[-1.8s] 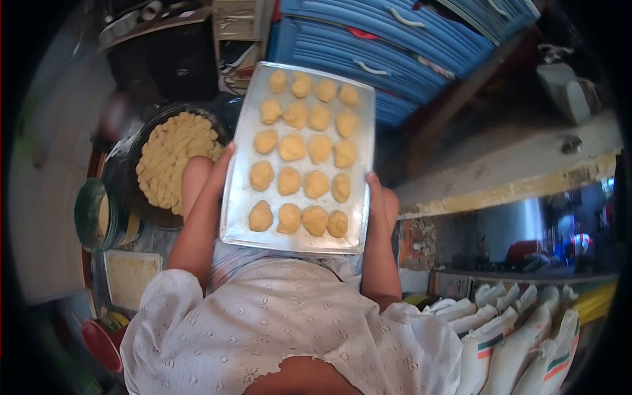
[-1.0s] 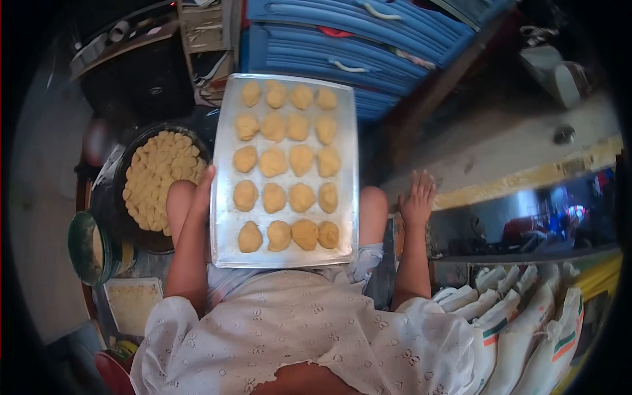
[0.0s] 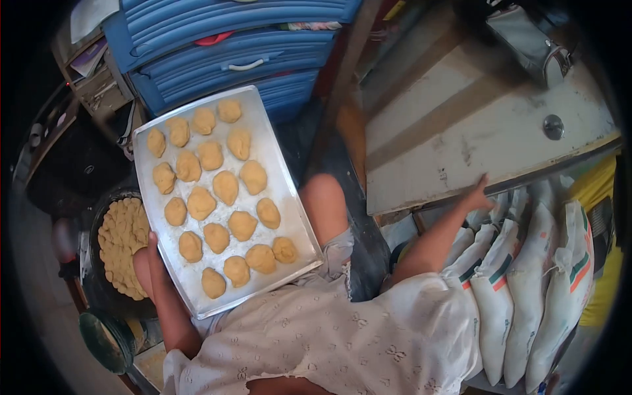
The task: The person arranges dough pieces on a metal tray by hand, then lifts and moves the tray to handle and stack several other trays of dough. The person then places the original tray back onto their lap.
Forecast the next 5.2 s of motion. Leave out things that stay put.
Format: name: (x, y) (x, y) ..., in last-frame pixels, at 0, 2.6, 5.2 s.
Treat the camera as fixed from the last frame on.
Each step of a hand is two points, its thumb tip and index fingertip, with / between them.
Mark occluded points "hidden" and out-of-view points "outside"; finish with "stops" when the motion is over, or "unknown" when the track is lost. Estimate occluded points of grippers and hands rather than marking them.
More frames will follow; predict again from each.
worn white wooden door: (479, 123) (484, 124) (494, 133)
right hand: (478, 171)/(492, 187) (478, 165)/(484, 174) (430, 155)/(448, 147)

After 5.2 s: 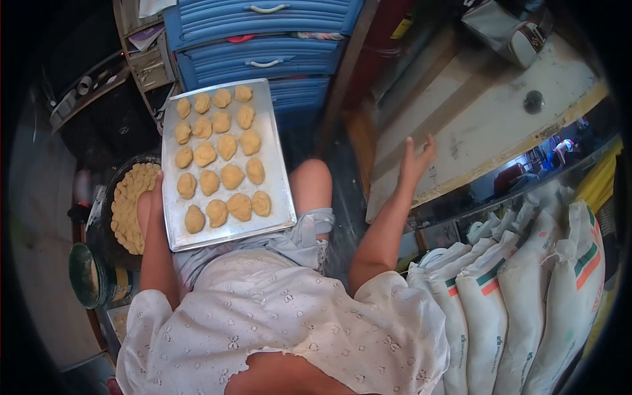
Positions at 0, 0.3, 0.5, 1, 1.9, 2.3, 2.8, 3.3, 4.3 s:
worn white wooden door: (474, 118) (471, 112) (469, 107) (473, 107) (468, 112) (460, 124) stops

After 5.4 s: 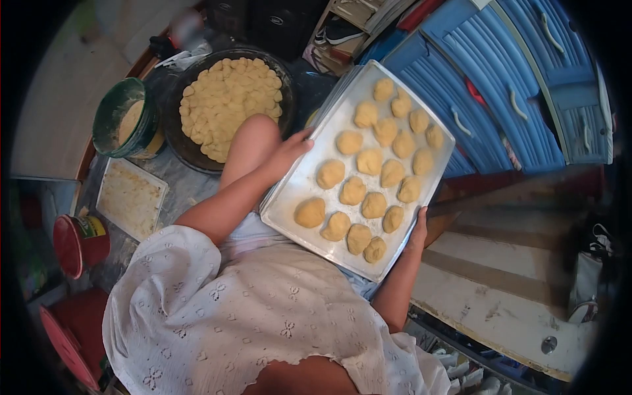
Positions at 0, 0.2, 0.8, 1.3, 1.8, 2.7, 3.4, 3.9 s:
worn white wooden door: (504, 281) (504, 281) (504, 281) (506, 292) (505, 294) (518, 277) (522, 262) (516, 266)
right hand: (425, 207)/(406, 208) (424, 209)/(407, 205) (452, 241)/(460, 248) (464, 311)/(458, 341) (466, 312)/(460, 323) (460, 269)/(461, 283) (457, 255)/(462, 274) (458, 260)/(463, 277)

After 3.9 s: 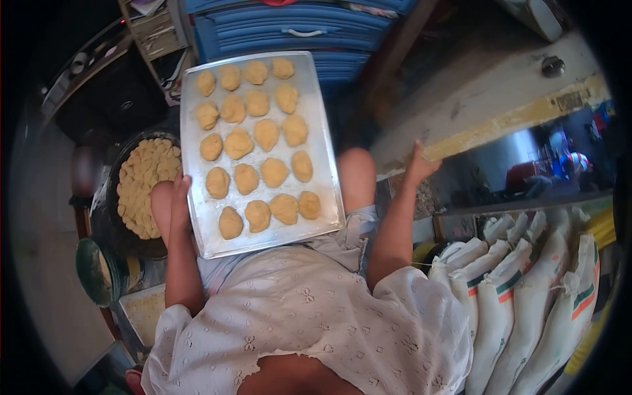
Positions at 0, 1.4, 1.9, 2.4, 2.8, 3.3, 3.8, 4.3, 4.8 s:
right hand: (414, 140)/(437, 150) (518, 134)/(532, 139) (514, 138)/(531, 149) (459, 126)/(498, 135) (325, 139)/(340, 95) (293, 148)/(297, 117) (314, 136)/(329, 112) (318, 141)/(318, 129) (320, 142)/(321, 135)

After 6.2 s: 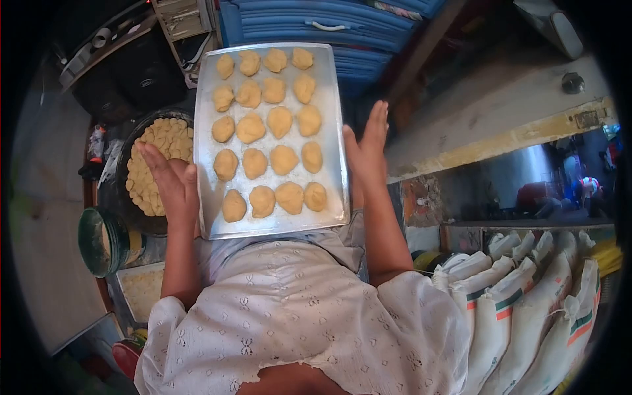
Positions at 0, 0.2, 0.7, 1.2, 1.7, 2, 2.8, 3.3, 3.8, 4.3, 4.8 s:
metal tray of dough balls: (269, 139) (269, 139) (271, 137) (270, 138) (268, 139) (267, 140) (265, 139) (264, 138) (264, 137) (264, 140) (256, 145)
left hand: (197, 160)/(161, 136) (239, 176)/(221, 137) (232, 169)/(212, 141) (231, 169)/(215, 143) (231, 169)/(216, 144) (231, 170)/(218, 146) (233, 168)/(225, 150) (240, 147)/(224, 118) (260, 149)/(244, 116) (191, 146)/(192, 142) (189, 167)/(207, 158)
right hand: (340, 132)/(370, 107) (322, 138)/(348, 109) (323, 145)/(344, 120) (325, 147)/(341, 120) (325, 146)/(339, 121) (325, 146)/(339, 121) (325, 146)/(338, 122) (325, 146)/(338, 122) (326, 147)/(337, 123) (345, 132)/(342, 148) (347, 135)/(340, 144)

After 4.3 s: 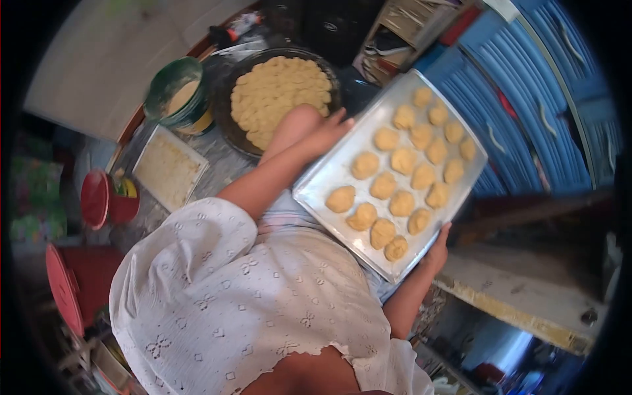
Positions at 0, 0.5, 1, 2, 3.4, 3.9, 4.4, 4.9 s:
metal tray of dough balls: (403, 178) (400, 177) (399, 173) (395, 170) (394, 166) (395, 166) (403, 170) (405, 173)
left hand: (353, 123)/(348, 117) (342, 137)/(351, 143) (333, 172)/(325, 151) (321, 195)/(315, 158) (330, 155)/(336, 153) (323, 152)/(340, 163) (331, 181)/(334, 160) (334, 176)/(338, 161)
right hand: (446, 224)/(430, 230) (446, 227)/(432, 226) (434, 237)/(431, 233) (426, 246)/(431, 239) (428, 236)/(425, 229) (433, 237)/(431, 231) (442, 247)/(433, 235) (446, 247)/(437, 233)

